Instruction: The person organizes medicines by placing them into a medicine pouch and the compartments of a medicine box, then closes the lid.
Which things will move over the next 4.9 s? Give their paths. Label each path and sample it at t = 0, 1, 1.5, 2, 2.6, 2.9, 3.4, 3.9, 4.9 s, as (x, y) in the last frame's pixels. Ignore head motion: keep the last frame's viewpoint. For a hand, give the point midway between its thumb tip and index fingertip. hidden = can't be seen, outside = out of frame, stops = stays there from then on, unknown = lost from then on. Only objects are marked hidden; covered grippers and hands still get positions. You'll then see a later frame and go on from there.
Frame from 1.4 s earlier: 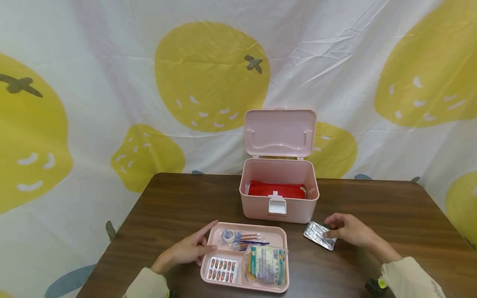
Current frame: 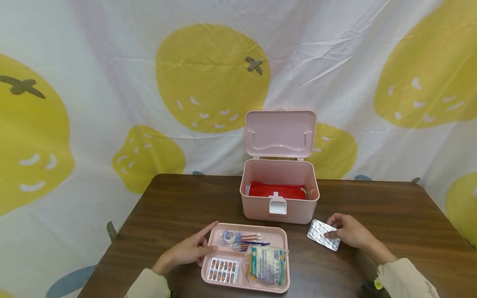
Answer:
silver foil blister pack of capsules: (323, 235) (316, 234) (299, 236) (274, 238) (243, 241) (234, 243) (225, 249) (220, 264) (224, 268)
right hand: (324, 227) (317, 225) (300, 225) (275, 224) (246, 228) (236, 230) (227, 244) (229, 268) (267, 235)

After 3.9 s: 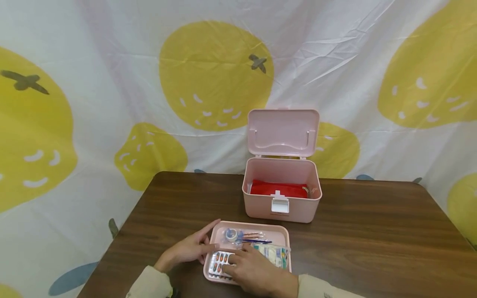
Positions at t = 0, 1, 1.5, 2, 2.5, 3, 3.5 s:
silver foil blister pack of capsules: (222, 262) (226, 266) (226, 266) (226, 266) (226, 266) (231, 266) (235, 249)
pink compartment tray: (247, 255) (247, 255) (247, 255) (248, 255) (249, 258) (255, 255) (263, 237)
left hand: (223, 228) (223, 227) (223, 228) (221, 231) (222, 234) (225, 233) (227, 216)
right hand: (231, 266) (269, 233) (289, 228) (285, 236) (284, 239) (293, 240) (303, 222)

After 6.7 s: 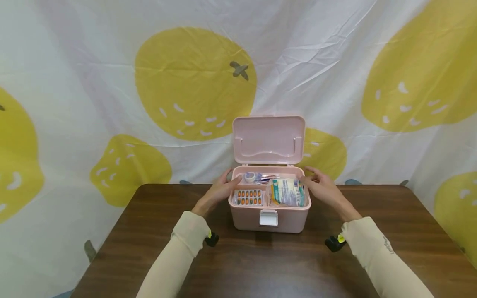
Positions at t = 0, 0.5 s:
left hand: (240, 170) (237, 158)
right hand: (300, 169) (300, 158)

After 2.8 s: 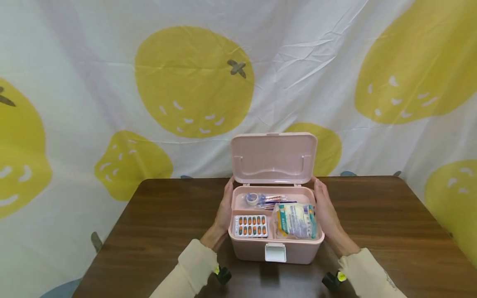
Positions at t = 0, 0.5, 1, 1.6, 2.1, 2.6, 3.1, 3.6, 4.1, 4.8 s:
left hand: (236, 177) (236, 181) (237, 184) (238, 190) stops
right hand: (313, 176) (315, 179) (315, 186) (313, 192) (311, 200) (268, 253) (269, 242) stops

